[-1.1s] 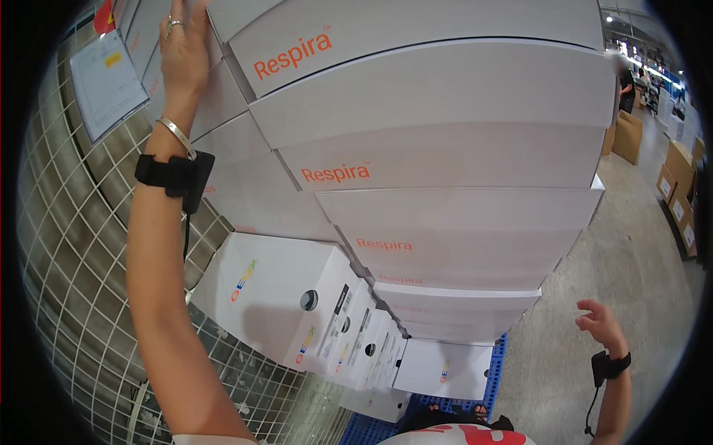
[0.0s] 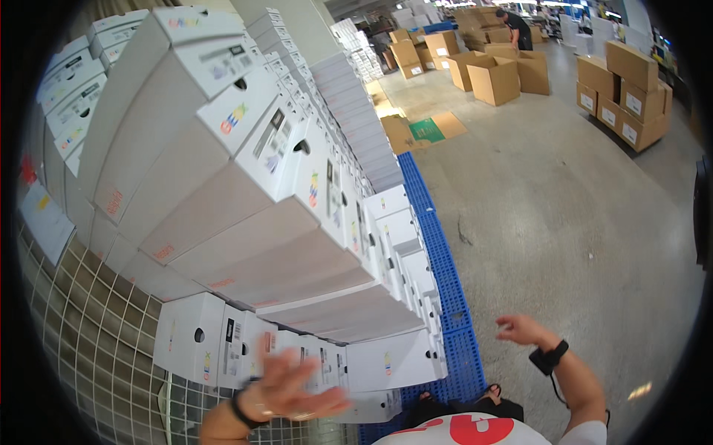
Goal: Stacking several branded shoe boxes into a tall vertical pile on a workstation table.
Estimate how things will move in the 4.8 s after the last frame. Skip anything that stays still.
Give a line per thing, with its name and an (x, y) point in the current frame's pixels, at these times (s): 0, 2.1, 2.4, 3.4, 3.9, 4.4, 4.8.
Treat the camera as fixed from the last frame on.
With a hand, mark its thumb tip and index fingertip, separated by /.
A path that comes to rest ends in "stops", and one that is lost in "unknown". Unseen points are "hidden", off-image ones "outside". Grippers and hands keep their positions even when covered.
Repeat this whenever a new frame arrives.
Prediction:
left hand: (347, 407)/(347, 391) (697, 197)/(694, 197) unknown

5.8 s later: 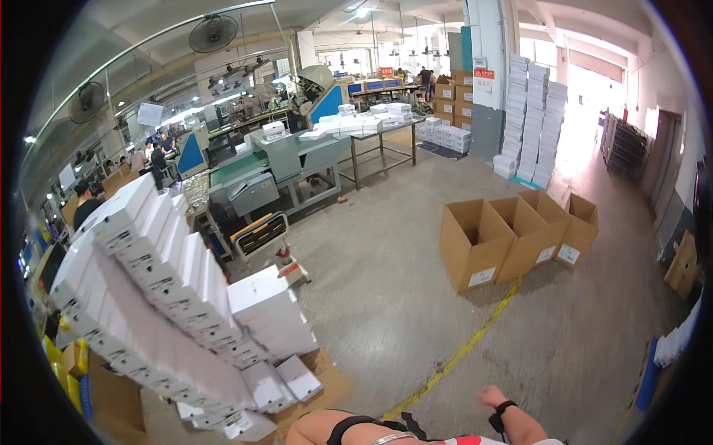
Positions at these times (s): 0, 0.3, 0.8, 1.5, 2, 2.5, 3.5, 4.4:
white GEOX shoe box: hidden hidden hidden (397, 116) (397, 116) (397, 116) (398, 113) (379, 107)
right hand: (483, 399)/(485, 400) (451, 325)/(452, 328) (459, 275)/(462, 278) (415, 186)/(415, 189) (438, 171)/(440, 174) (411, 130)/(411, 132) (402, 121)/(400, 123) (382, 112)/(382, 114)

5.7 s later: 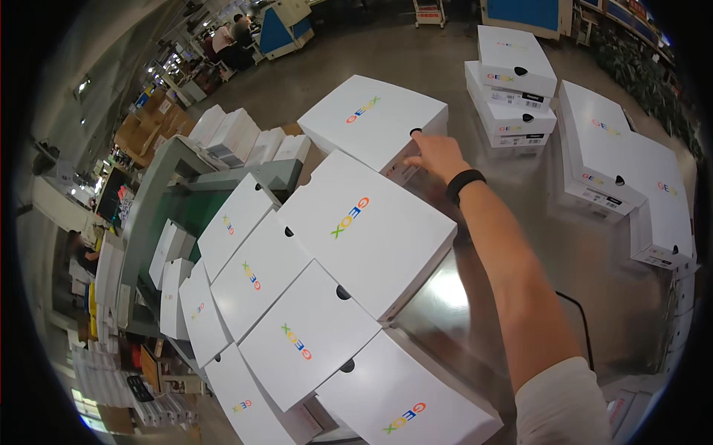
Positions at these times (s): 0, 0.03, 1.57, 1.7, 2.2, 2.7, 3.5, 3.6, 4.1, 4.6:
white GEOX shoe box: (373, 119) (377, 119) (440, 120) stops
white GEOX shoe box: (364, 228) (364, 228) (411, 417) (403, 421) outside outside hidden hidden hidden hidden
white GEOX shoe box: (407, 403) (407, 403) (407, 403) (407, 403) (407, 403) (407, 403) (407, 403) (407, 403) (407, 403) (429, 433)
left hand: outside outside outside/(290, 422) (299, 407)/(276, 371) outside/(337, 444) outside unknown
right hand: (410, 162)/(422, 144) (410, 163)/(424, 146) (520, 434)/(531, 410) (497, 444)/(539, 413) outside outside unknown

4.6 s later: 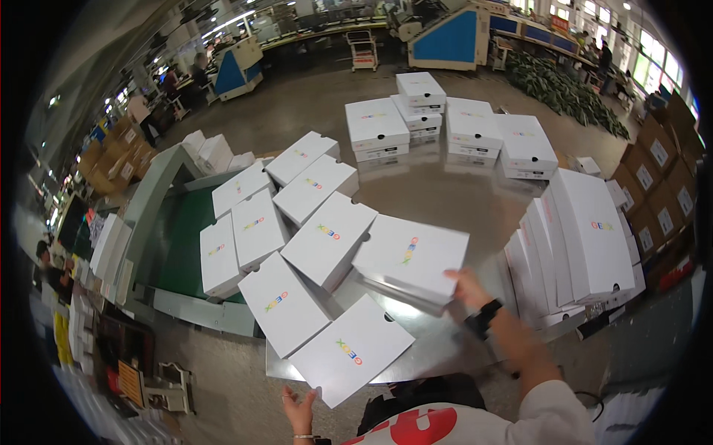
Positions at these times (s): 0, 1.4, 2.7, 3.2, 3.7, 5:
white GEOX shoe box: (410, 256) (480, 213) (485, 184) stops
white GEOX shoe box: (351, 352) (412, 353) (446, 228) (483, 169) (479, 200) (479, 200)
white GEOX shoe box: (329, 237) (329, 237) (329, 237) (341, 233) (388, 267) (472, 141)
white GEOX shoe box: (281, 303) (281, 303) (281, 303) (281, 303) (281, 303) (291, 315)
left hand: (315, 392)/(292, 386) (373, 377)/(361, 353) (398, 277)/(399, 266) (358, 276)/(341, 242) (381, 304)/(391, 280) (271, 323)/(249, 317)
right hand: (450, 271)/(447, 272) (477, 244)/(485, 246) (494, 244)/(480, 238) (495, 218)/(494, 196) (480, 247)/(482, 233) (523, 155)/(517, 149)

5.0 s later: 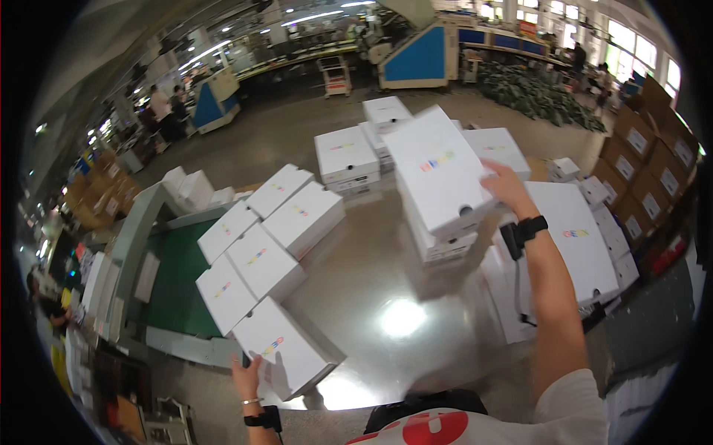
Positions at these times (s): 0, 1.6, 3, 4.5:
white GEOX shoe box: (438, 169) (450, 211) stops
white GEOX shoe box: (281, 347) (391, 231) (467, 186) (467, 186)
white GEOX shoe box: (225, 293) (225, 293) (384, 333) (457, 116)
white GEOX shoe box: (263, 260) (263, 260) (263, 260) (327, 293)
left hand: (262, 357)/(241, 352) (334, 351)/(317, 325) (345, 358)/(345, 362) (376, 323)/(375, 318)
right hand: (488, 177)/(482, 171) (469, 257)/(443, 246) (407, 356)/(402, 353) (483, 224)/(484, 214)

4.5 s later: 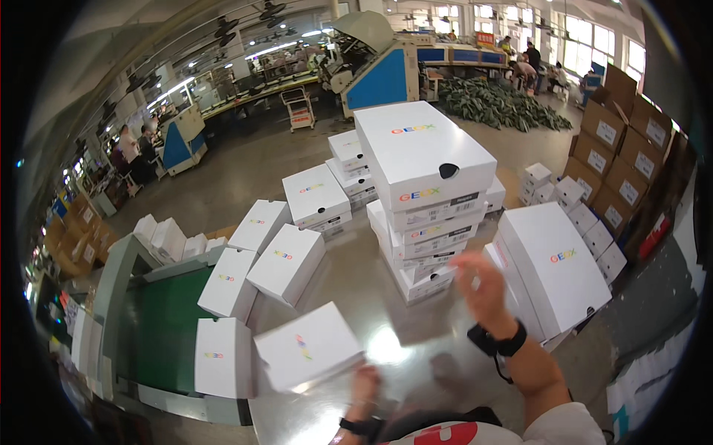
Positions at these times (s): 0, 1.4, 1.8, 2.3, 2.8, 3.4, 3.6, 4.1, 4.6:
white GEOX shoe box: (309, 347) (353, 389) (356, 262) (425, 111) (417, 130) stops
white GEOX shoe box: (223, 356) (223, 356) (223, 356) (231, 358) (268, 366) (345, 440) (323, 424) (302, 342) (420, 29)
left hand: (364, 369)/(362, 363) (328, 424)/(332, 413) (308, 426)/(279, 386) (245, 390)/(227, 392) (299, 393)/(302, 402) outside outside/(321, 439) (272, 434)/(273, 401) (341, 406)/(334, 391)
right hand: (464, 272)/(464, 260) (400, 375)/(393, 381) (469, 324)/(443, 280) (494, 82)/(484, 96) (422, 291)/(417, 280) (384, 426)/(386, 422) (367, 415)/(361, 416) (398, 370)/(366, 349) outside/(480, 24)

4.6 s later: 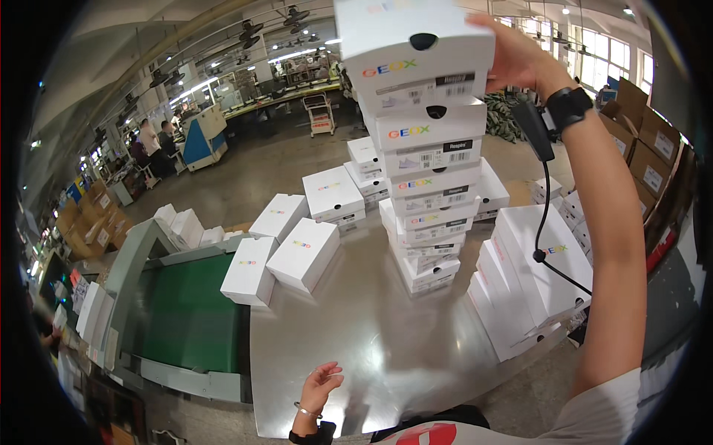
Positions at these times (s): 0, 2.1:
white GEOX shoe box: (414, 50) (391, 75)
white GEOX shoe box: (303, 253) (308, 366)
left hand: (339, 378)/(335, 365) (321, 401)/(313, 394)
right hand: (473, 18)/(462, 44) (323, 257)/(320, 236)

